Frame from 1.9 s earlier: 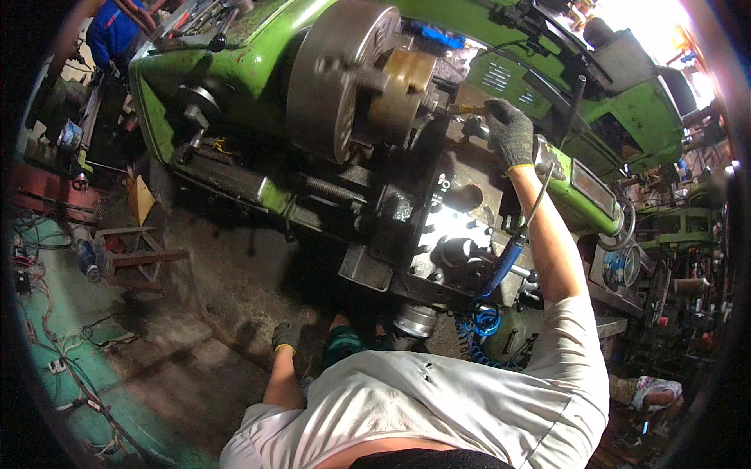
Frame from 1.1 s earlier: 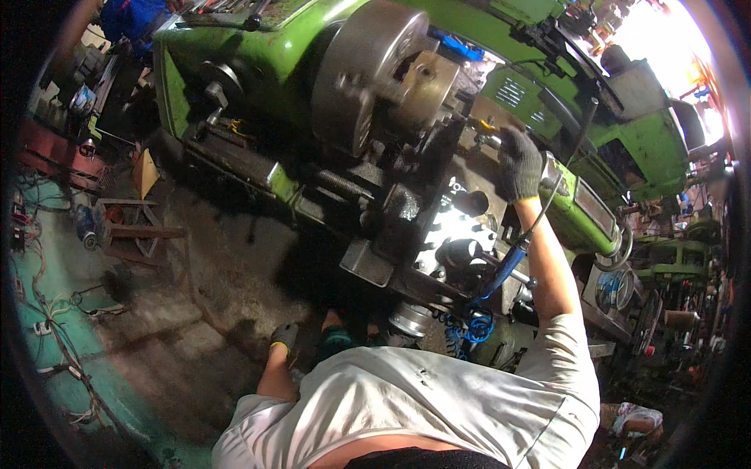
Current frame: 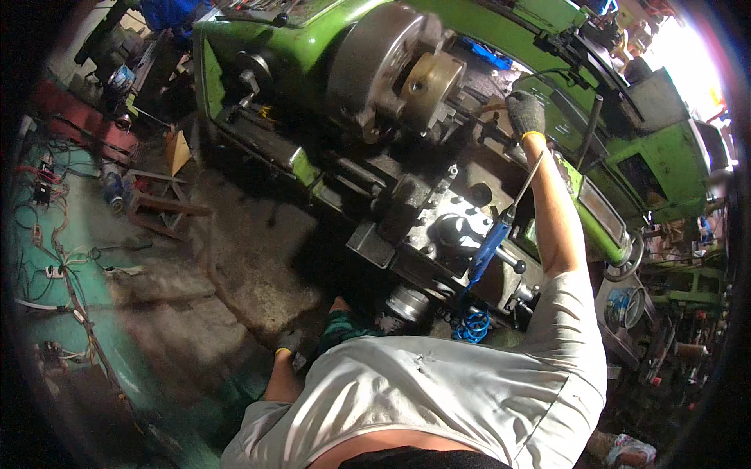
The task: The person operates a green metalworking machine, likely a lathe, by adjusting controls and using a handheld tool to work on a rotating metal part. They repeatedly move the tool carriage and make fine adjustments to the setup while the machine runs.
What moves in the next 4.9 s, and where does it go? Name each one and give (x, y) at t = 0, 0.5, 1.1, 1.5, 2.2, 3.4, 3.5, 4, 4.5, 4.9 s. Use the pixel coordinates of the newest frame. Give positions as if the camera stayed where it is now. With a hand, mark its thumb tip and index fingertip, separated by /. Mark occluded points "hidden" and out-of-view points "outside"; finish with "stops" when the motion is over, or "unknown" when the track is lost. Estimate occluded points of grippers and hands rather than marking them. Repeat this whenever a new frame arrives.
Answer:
small yellow-handled brush: (492, 108) (491, 108) (481, 116) (470, 123) (509, 192) (492, 200) (491, 200) (497, 198) (507, 132) (489, 122)
left hand: (301, 329)/(297, 330) (295, 330)/(292, 329) (295, 343)/(289, 341) (292, 324)/(289, 321) (269, 267)/(267, 264) (264, 307)/(266, 305) (266, 311)/(266, 308) (264, 317)/(265, 315) (270, 319)/(266, 317) (267, 325)/(266, 331)
right hand: (507, 99)/(507, 100) (505, 95)/(511, 98) (495, 109)/(498, 106) (481, 138)/(490, 126) (532, 211)/(536, 199) (503, 212)/(508, 196) (501, 214)/(506, 197) (517, 209)/(517, 203) (524, 146)/(525, 140) (507, 128)/(510, 120)

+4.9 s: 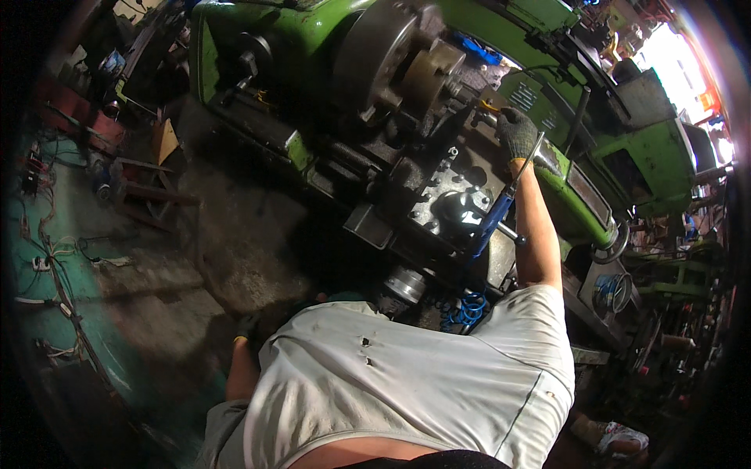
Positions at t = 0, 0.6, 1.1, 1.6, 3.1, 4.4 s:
small yellow-handled brush: (487, 107) (497, 133) (483, 176) (484, 183) stops
left hand: (261, 313)/(260, 319) (257, 309)/(256, 308) (254, 306)/(253, 307) (265, 265)/(263, 267) (315, 260)/(311, 256) (306, 259)/(301, 258)
right hand: (503, 114)/(506, 108) (516, 136)/(519, 130) (496, 172)/(501, 160) (555, 199)/(555, 190) (511, 210)/(512, 205) (522, 200)/(522, 195)

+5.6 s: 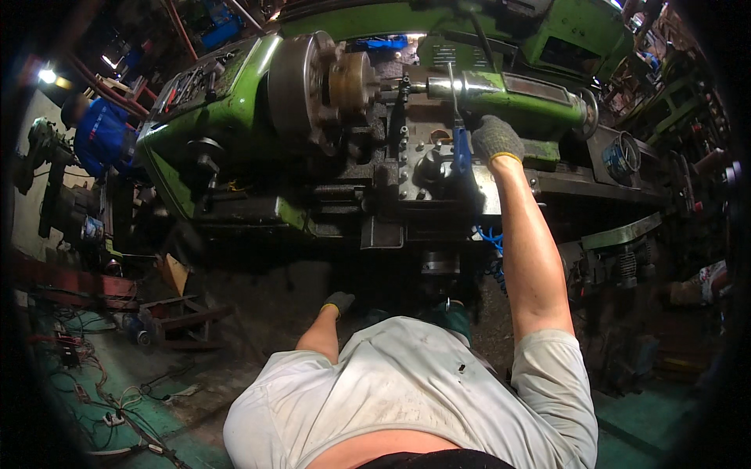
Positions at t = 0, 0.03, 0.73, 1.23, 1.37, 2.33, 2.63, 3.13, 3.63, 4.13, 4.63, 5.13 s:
blue air blow gun with coiled hose: (461, 150) (461, 150) (461, 150) (465, 149) (462, 147) (504, 112) (526, 85) (446, 85) stops
bent metal control lever with black knob: hidden hidden (308, 222) (311, 227) (314, 238) stops
left hand: (354, 297)/(352, 299) (354, 297)/(351, 299) (308, 227)/(312, 232) (330, 253)/(316, 247) (336, 268)/(321, 264) (346, 289)/(343, 294) (341, 315)/(338, 319) (360, 349)/(357, 349) (365, 355)/(366, 352) stops
right hand: (481, 132)/(481, 127) (480, 132)/(480, 126) (483, 137)/(483, 133) (488, 139)/(493, 134) (488, 142)/(491, 137) (525, 137)/(524, 115) (524, 76)/(510, 84) (420, 94)/(421, 95) (419, 92)/(419, 92) (418, 91)/(420, 91) (418, 86)/(417, 85) (431, 98)/(413, 79)

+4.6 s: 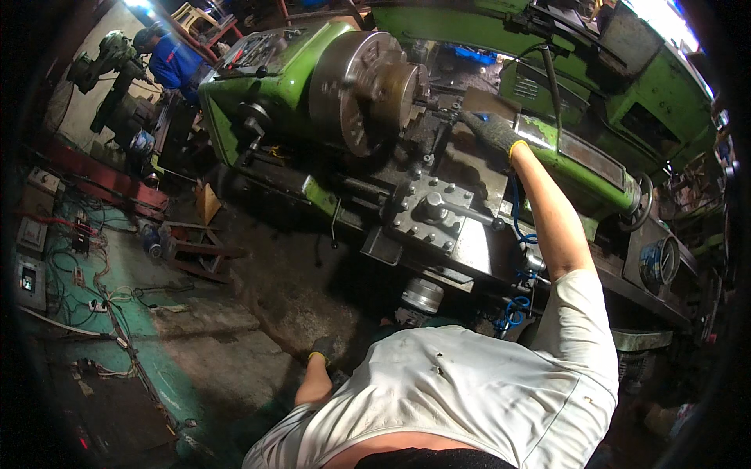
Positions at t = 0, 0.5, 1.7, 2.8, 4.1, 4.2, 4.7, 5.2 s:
blue air blow gun with coiled hose: (487, 121) (488, 123) (457, 150) stops
right hand: (462, 115)/(467, 112) (478, 130)/(467, 104) (449, 171)/(463, 136) (446, 163)/(457, 130) (458, 154)/(459, 135) stops

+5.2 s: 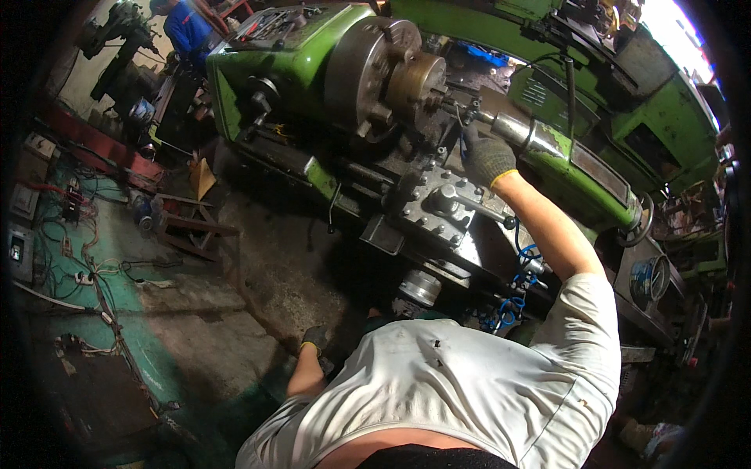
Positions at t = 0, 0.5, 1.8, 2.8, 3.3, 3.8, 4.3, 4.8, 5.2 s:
blue air blow gun with coiled hose: (465, 145) (466, 145) (463, 143) (464, 139) (466, 142) (467, 138) (462, 132) (489, 121) (497, 130)
left hand: (324, 336)/(328, 324) (327, 335)/(328, 328) (329, 334)/(329, 325) (327, 335)/(328, 327) (326, 331)/(327, 323) (328, 334)/(328, 324) (323, 313)/(319, 308) (463, 115)/(455, 119) (461, 107)/(453, 115)
right hand: (470, 154)/(474, 134) (471, 149)/(475, 132) (468, 146)/(472, 136) (470, 146)/(473, 138) (471, 152)/(474, 141) (468, 145)/(471, 134) (463, 137)/(468, 128) (479, 130)/(483, 127) (488, 138)/(490, 125)

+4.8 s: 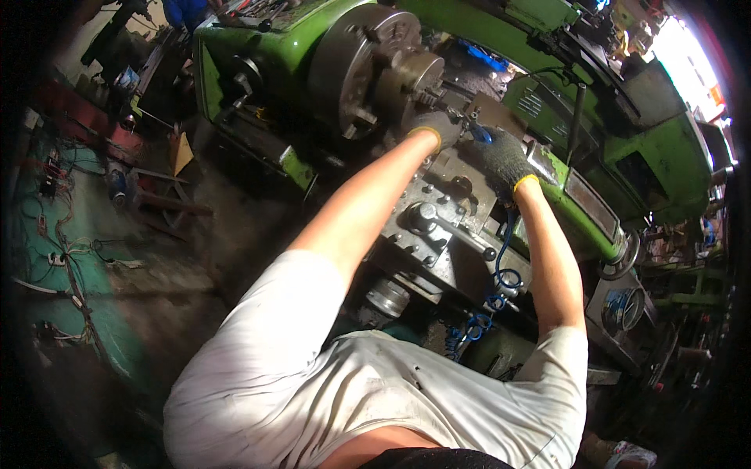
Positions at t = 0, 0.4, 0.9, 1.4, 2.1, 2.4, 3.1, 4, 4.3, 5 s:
small yellow-handled brush: (467, 192) (467, 192) (467, 192) (467, 192) (467, 192) (467, 192) (471, 193) (470, 186) (472, 189) (467, 104)
blue air blow gun with coiled hose: (485, 137) (492, 147) (481, 135) (473, 157) (475, 225) (471, 231) stops
bent metal control lever with black knob: (306, 200) (306, 200) hidden hidden (310, 190) (310, 182) (311, 187) (308, 204) (309, 198) (304, 192)
left hand: (457, 123)/(447, 124) (455, 112)/(445, 119) (444, 121)/(436, 115) (360, 165)/(351, 163) (304, 190)/(308, 197) (309, 178)/(316, 187) (317, 199)/(303, 198) (312, 234)/(305, 229) (315, 220)/(305, 209) (292, 192)/(303, 200)
right hand: (472, 144)/(477, 141) (480, 154)/(484, 139) (469, 147)/(473, 132) (470, 159)/(474, 141) (469, 245)/(507, 224) (529, 206)/(536, 198) (480, 200)/(489, 196) (494, 205)/(493, 195) (495, 210)/(496, 200) (496, 112)/(499, 109)

